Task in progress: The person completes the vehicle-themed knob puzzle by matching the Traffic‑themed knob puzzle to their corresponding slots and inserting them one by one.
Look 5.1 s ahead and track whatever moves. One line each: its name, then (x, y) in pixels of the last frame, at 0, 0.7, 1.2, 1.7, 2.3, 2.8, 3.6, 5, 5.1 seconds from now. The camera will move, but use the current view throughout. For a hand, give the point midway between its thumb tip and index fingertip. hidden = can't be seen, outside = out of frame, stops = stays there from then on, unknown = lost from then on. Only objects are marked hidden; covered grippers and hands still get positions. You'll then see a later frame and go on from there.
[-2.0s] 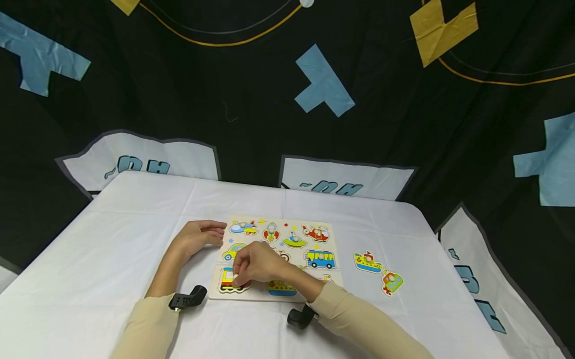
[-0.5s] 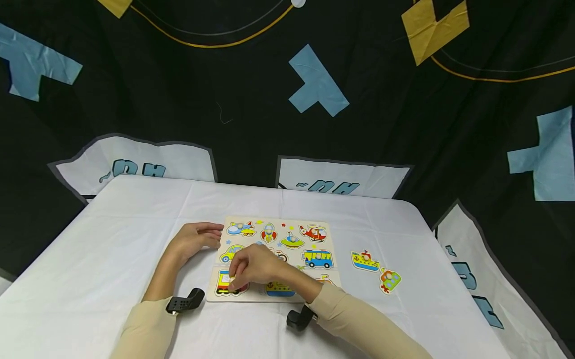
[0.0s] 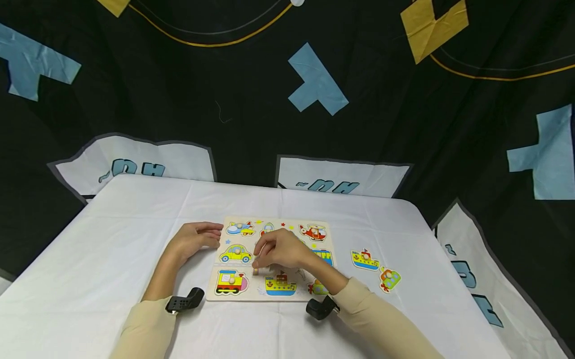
yellow and blue ship puzzle piece: (365, 260) (365, 260) (365, 260) (365, 260) (365, 260) (365, 261) (365, 260) (329, 259) (324, 260)
right hand: (249, 260) (302, 236) (335, 237) (355, 246) (356, 255) (356, 255) (356, 256) (321, 254) (317, 256)

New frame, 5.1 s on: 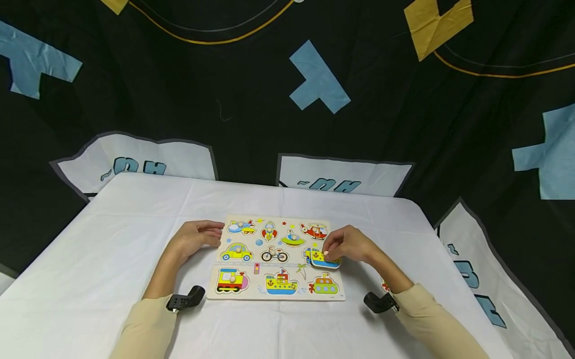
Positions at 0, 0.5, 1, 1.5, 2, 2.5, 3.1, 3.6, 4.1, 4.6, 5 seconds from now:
yellow and blue ship puzzle piece: (324, 259) (305, 268) (284, 279) (281, 282) stops
right hand: (318, 255) (297, 263) (278, 273) (274, 278) (273, 280) (273, 281) (275, 277) (302, 254) (341, 246) (371, 256) (380, 268)

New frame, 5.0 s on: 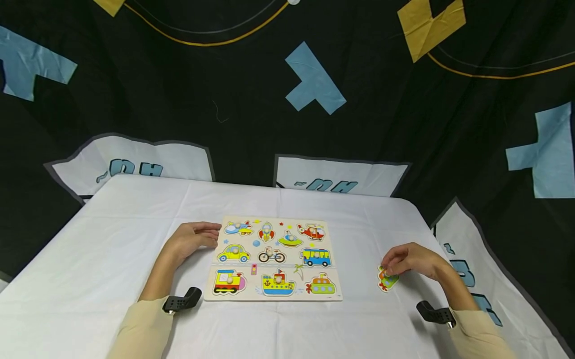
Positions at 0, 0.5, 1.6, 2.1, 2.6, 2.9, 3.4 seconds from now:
green and yellow submarine puzzle piece: (388, 279) (387, 279) (364, 274) (346, 277) (324, 286) stops
right hand: (377, 268) (378, 274) (356, 269) (338, 273) (317, 281) stops

